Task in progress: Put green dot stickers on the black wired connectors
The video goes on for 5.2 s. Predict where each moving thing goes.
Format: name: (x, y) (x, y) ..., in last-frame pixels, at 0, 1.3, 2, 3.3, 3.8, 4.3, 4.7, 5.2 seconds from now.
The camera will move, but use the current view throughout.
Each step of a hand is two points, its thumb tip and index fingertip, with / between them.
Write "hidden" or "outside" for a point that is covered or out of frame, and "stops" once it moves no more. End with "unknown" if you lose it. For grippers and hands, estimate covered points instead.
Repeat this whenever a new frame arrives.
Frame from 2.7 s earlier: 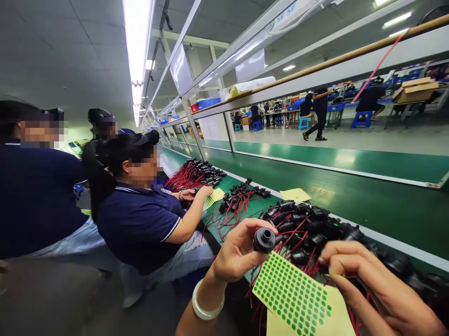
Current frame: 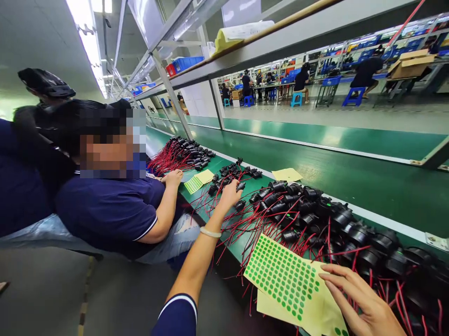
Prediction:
green dot sticker sheet: (284, 277) (279, 273) (277, 269) (282, 279) stops
yellow used backing sheet: (312, 311) (324, 290) (323, 288) outside stops
black wired connector: (240, 187) (250, 198) (250, 198) hidden hidden hidden hidden hidden
black wired connector: (255, 174) (255, 174) (255, 174) (255, 174) (259, 170) (241, 194) (271, 249) (270, 256)
left hand: (242, 190)/(241, 184) (313, 312)/(309, 280) (313, 310)/(308, 280) (262, 190)/(260, 184) (262, 169)/(259, 166) (248, 198)/(242, 180) (270, 260)/(272, 241) (268, 267)/(272, 250)
right hand: (330, 290)/(321, 276) (332, 293)/(324, 288) (343, 331)/(333, 324) (316, 290)/(312, 295) unknown

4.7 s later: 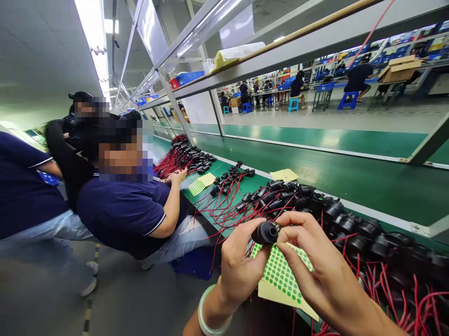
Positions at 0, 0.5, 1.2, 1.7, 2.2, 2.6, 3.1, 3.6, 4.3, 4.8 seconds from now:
green dot sticker sheet: (284, 271) (284, 271) (284, 271) (284, 271) (284, 271) (284, 271) (284, 271) (284, 271) (276, 266) (275, 265)
yellow used backing sheet: (289, 299) (289, 299) (289, 299) (289, 299) (289, 299) (289, 299) (289, 299) (289, 299) (318, 267) (319, 272)
black wired connector: (266, 233) (264, 237) (262, 235) (259, 238) (257, 239) (256, 237) (232, 200) (250, 197) stops
left hand: (264, 240)/(265, 222) (263, 245)/(264, 228) (261, 243)/(261, 226) (262, 247)/(260, 228) (260, 246)/(259, 228) (259, 244)/(259, 226) (234, 202)/(232, 194) (249, 198)/(249, 195) (313, 309)/(314, 271) (313, 309)/(313, 271)
right hand: (284, 244)/(278, 248) (280, 246)/(274, 244) (280, 246)/(276, 243) (286, 257)/(269, 250) (265, 243)/(271, 246) (265, 240)/(269, 238) (313, 253)/(312, 249) (323, 264)/(324, 265) (341, 305)/(333, 302) (342, 313)/(335, 308)

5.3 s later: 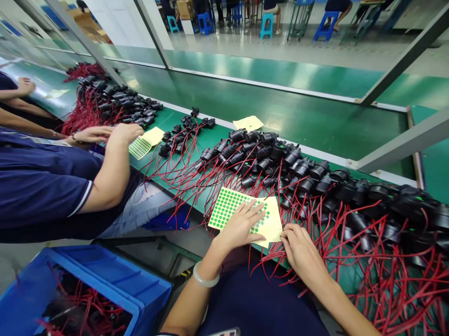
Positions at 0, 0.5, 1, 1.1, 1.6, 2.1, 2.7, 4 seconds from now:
yellow used backing sheet: (271, 222) (271, 222) (270, 224) (271, 222) (274, 218) (278, 222) (275, 229) (243, 115)
left hand: (265, 241)/(268, 213) (269, 254)/(266, 220) (274, 251)/(276, 228) (276, 249)/(278, 231) (273, 234)/(279, 232) (276, 237)/(282, 236) (283, 264)/(279, 235) (213, 177)/(215, 166)
right hand: (283, 237)/(281, 238) (282, 239)/(281, 238) (281, 237)/(281, 241) (281, 237)/(280, 242) (282, 240)/(273, 233) (293, 246)/(279, 243) (284, 229)/(298, 207) (249, 105)/(253, 102)

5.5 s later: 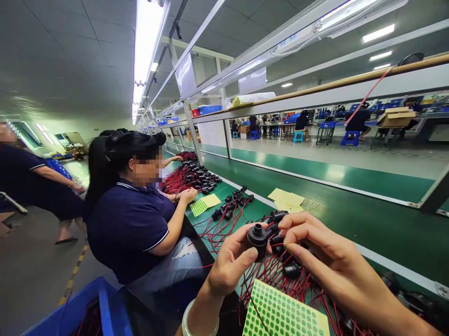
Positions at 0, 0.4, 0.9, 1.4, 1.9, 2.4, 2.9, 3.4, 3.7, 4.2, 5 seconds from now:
green dot sticker sheet: (284, 315) (284, 315) (284, 315) (284, 315) (284, 315) (284, 315) (284, 315) (284, 315) (284, 315) (284, 315) outside
black wired connector: (258, 239) (263, 256) (261, 261) (260, 264) (258, 267) (259, 276) (260, 279) (265, 271) (251, 239) (268, 221) (257, 226)
left hand: (256, 252)/(263, 228) (257, 280)/(263, 248) (254, 286)/(260, 254) (254, 285)/(260, 256) (250, 286)/(258, 258) (253, 299)/(261, 265) (254, 297)/(261, 269) (267, 287)/(268, 265) (259, 242)/(254, 232) (267, 222)/(269, 219) (305, 327)/(302, 310)
right hand: (290, 244)/(289, 255) (280, 265)/(277, 276) (275, 270)/(267, 270) (269, 264)/(274, 260) (277, 282)/(261, 277) (279, 288)/(273, 282) (268, 280)/(273, 279) (278, 287)/(267, 274) (311, 311)/(300, 288) outside/(319, 325) outside/(333, 330)

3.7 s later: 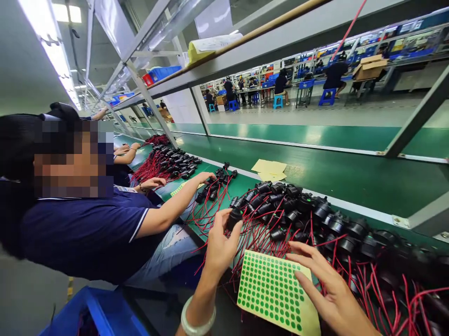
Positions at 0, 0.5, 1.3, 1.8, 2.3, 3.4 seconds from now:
green dot sticker sheet: (275, 290) (275, 290) (279, 298) (288, 290) (296, 302) (282, 270)
black wired connector: (233, 219) (252, 195) (240, 203) stops
left hand: (241, 221)/(235, 212) (250, 197)/(252, 192) (290, 280)/(287, 267) (286, 265)/(278, 269) (290, 278)/(291, 275) (285, 273)/(290, 269)
right hand: (295, 274)/(284, 256) (313, 290)/(302, 277) (321, 293)/(314, 278) (318, 285)/(312, 263) (315, 280)/(303, 264) (291, 268)/(282, 262)

